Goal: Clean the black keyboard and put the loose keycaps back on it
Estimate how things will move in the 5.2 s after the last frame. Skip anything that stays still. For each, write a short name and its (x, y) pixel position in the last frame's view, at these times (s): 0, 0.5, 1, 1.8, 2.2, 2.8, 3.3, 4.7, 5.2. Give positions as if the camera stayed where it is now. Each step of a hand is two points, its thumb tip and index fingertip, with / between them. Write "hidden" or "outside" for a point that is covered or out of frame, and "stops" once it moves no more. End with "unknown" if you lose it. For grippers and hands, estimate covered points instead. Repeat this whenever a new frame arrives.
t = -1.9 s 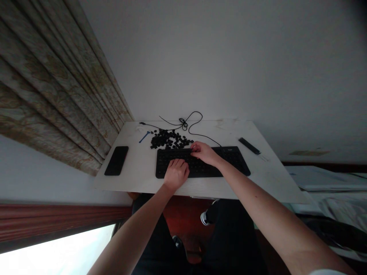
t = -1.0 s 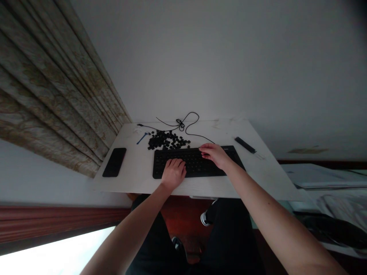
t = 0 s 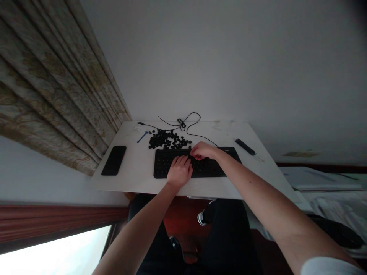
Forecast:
small black keycap: hidden hidden hidden hidden hidden (188, 141) (200, 141) (194, 154) (194, 153)
left hand: (190, 166)/(192, 161) (190, 166)/(192, 161) (190, 166)/(192, 161) (191, 166)/(192, 161) (179, 166)/(183, 163) (166, 165)/(167, 161) (166, 165)/(168, 162) (198, 170)/(198, 163) (198, 169)/(198, 164)
right hand: (190, 158)/(191, 156) (190, 157)/(191, 156) (189, 157)/(191, 156) (188, 157)/(192, 153) (198, 149)/(201, 149) (190, 145)/(188, 142) (197, 144)/(197, 141) (193, 157)/(195, 154) (192, 154)/(194, 153)

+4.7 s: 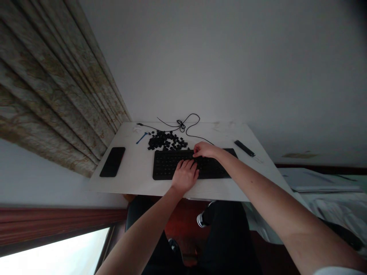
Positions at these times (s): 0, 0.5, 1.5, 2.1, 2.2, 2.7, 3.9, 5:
small black keycap: hidden hidden hidden (188, 142) (186, 142) (189, 143) (207, 172) (218, 155)
left hand: (198, 171)/(198, 165) (197, 171)/(198, 166) (166, 167)/(166, 161) (160, 163)/(159, 156) (159, 163)/(158, 156) (160, 163)/(159, 157) (206, 170)/(206, 169) (193, 173)/(193, 166)
right hand: (193, 158)/(194, 155) (191, 156)/(193, 154) (206, 157)/(206, 157) (187, 145)/(187, 142) (187, 145)/(186, 143) (188, 144)/(188, 143) (207, 175)/(204, 175) (217, 158)/(218, 154)

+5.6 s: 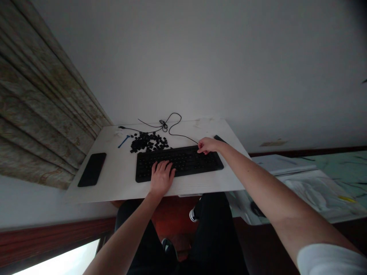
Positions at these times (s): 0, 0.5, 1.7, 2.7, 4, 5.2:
left hand: (173, 170)/(173, 165) (173, 170)/(173, 165) (144, 166)/(144, 159) (146, 167)/(146, 160) stops
right hand: (196, 154)/(200, 150) (200, 149)/(199, 149) (224, 142)/(220, 147) (225, 147)/(220, 153) (195, 156)/(195, 154) (149, 146)/(150, 144)

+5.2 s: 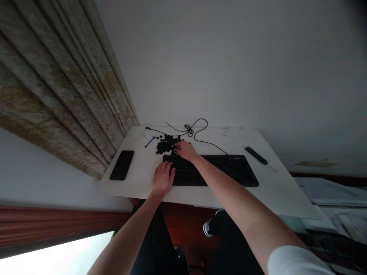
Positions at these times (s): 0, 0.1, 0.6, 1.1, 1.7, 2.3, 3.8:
small black keycap: hidden hidden hidden hidden hidden (164, 146) (205, 153)
left hand: (174, 170)/(173, 164) (173, 169)/(173, 164) (173, 170)/(173, 165) (159, 168)/(162, 167) (159, 167)/(162, 165) (159, 166)/(162, 164) (167, 156)/(168, 155)
right hand: (176, 150)/(176, 147) (175, 150)/(175, 147) (174, 150)/(173, 146) (158, 155)/(155, 152) (162, 154)/(158, 150) (166, 147)/(163, 146) (206, 152)/(205, 153)

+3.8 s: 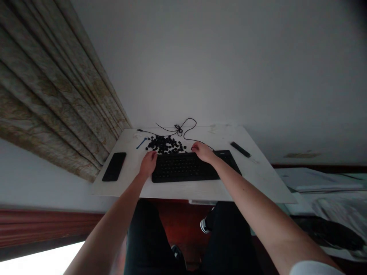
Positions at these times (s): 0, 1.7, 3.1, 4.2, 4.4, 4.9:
small black keycap: (192, 150) (186, 151) (172, 152) (169, 162) stops
right hand: (193, 149)/(193, 150) (186, 152)/(186, 152) (172, 151)/(172, 152) (169, 163)/(169, 164) stops

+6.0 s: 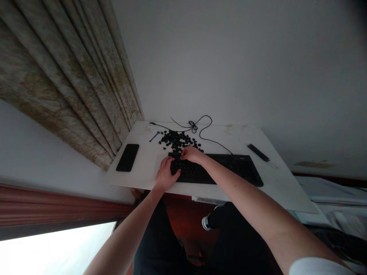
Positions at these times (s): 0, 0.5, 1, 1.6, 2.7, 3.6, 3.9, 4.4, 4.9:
wide black keycap: hidden hidden hidden hidden (174, 138) (190, 141) (211, 158) (211, 162) (220, 163)
left hand: (178, 170)/(175, 159) (179, 171)/(177, 160) (181, 171)/(179, 161) (179, 145)/(178, 143) (174, 141)/(175, 140) (190, 142)/(189, 140) (207, 159)/(204, 157) (205, 166)/(206, 164) (195, 182)/(194, 171)
right hand: (181, 160)/(181, 159) (181, 160)/(183, 159) (208, 152)/(207, 155) (211, 166)/(209, 167) (212, 165)/(210, 167) (214, 165)/(211, 165) (215, 166)/(214, 158) (218, 166)/(213, 160) (218, 163)/(215, 162)

